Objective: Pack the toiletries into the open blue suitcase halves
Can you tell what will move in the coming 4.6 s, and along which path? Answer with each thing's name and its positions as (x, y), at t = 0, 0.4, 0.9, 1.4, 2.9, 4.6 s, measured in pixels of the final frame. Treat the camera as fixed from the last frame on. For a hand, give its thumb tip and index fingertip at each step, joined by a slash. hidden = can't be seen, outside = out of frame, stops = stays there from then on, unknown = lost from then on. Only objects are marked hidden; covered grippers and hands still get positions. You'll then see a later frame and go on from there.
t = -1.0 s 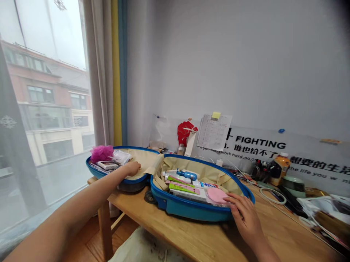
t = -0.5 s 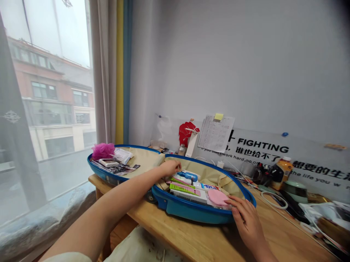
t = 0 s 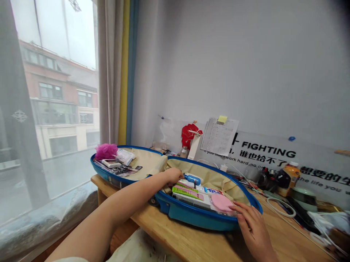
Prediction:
small metal grooming tool: (137, 168) (138, 168) (139, 167) (183, 158) hidden hidden
left hand: (185, 180)/(184, 176) (154, 163)/(153, 159) (139, 170)/(138, 167) (182, 167)/(182, 164) (185, 178)/(182, 175) unknown

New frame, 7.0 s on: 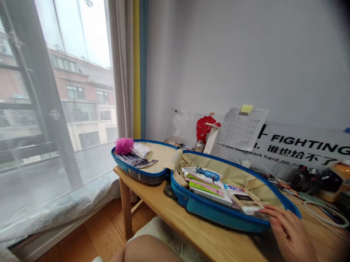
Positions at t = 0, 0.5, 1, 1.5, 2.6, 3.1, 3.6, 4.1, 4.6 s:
pink bath pouf: (124, 146) (124, 146) (126, 143) (184, 136) (253, 184) stops
white soft packet: (141, 150) (141, 150) (141, 150) (141, 150) (141, 150) (141, 150) (167, 142) (189, 135) (202, 167)

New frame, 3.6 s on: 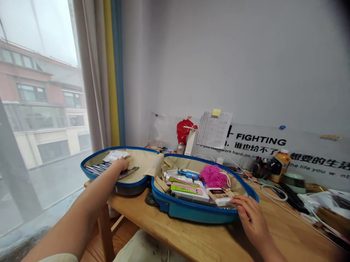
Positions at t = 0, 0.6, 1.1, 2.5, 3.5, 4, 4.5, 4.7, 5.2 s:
blue suitcase: (166, 183) (166, 183) (166, 183) (166, 183) (166, 183) (163, 187) (182, 192) (196, 193) (199, 190)
white soft packet: (143, 149) (168, 140) (182, 171) (186, 172) stops
dark toothbrush multipack: (103, 170) (103, 170) (103, 170) (136, 138) (177, 178) (177, 179) (177, 179) (177, 179) (212, 178)
right hand: (238, 206)/(230, 203) (237, 206)/(230, 203) (238, 207)/(230, 203) (236, 205)/(229, 203) (237, 206)/(230, 204) (244, 213)/(242, 217) (245, 198)/(244, 200) (219, 194)/(221, 185) (207, 192)/(219, 180)

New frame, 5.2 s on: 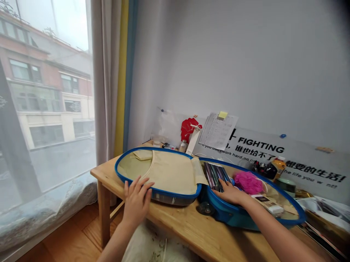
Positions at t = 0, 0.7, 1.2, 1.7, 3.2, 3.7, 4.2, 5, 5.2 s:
white soft packet: (203, 168) (203, 168) (203, 168) (203, 168) (203, 168) (203, 168) (209, 162) (133, 174) (137, 174)
dark toothbrush multipack: (217, 176) hidden hidden (225, 174) (148, 159) (152, 160) stops
left hand: (148, 190)/(153, 183) (137, 187)/(142, 181) (138, 189)/(143, 179) stops

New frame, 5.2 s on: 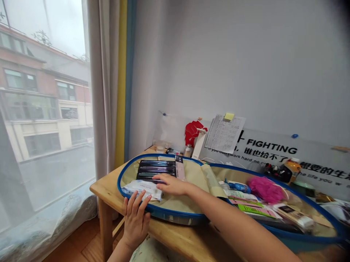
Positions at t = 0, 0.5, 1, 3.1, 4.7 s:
pink bath pouf: (267, 190) (257, 190) (258, 184) (139, 168) (139, 168)
small blue bottle: (240, 188) (240, 188) (240, 188) (233, 186) (176, 189)
left hand: (146, 210)/(150, 196) (146, 211)/(149, 195) (146, 210)/(150, 195) (145, 211)/(149, 196) (137, 191)/(145, 172)
right hand: (156, 186)/(151, 180) (242, 174)/(253, 171) (253, 174)/(257, 169) (230, 182)/(232, 180) (183, 189)/(177, 182)

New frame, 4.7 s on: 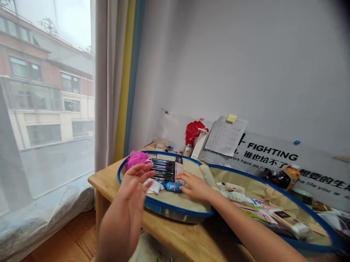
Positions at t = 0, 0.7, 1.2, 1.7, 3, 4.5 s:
white bottle with green label: (234, 188) (234, 188) (228, 194) (228, 191) (169, 177) (169, 177)
small tube with pale blue cap: hidden hidden hidden hidden (234, 197) (175, 187)
right hand: (181, 188)/(175, 180) (221, 176)/(217, 172) (239, 201)/(229, 194) (240, 199)/(233, 190) (204, 165)/(203, 163) (181, 188)/(181, 188)

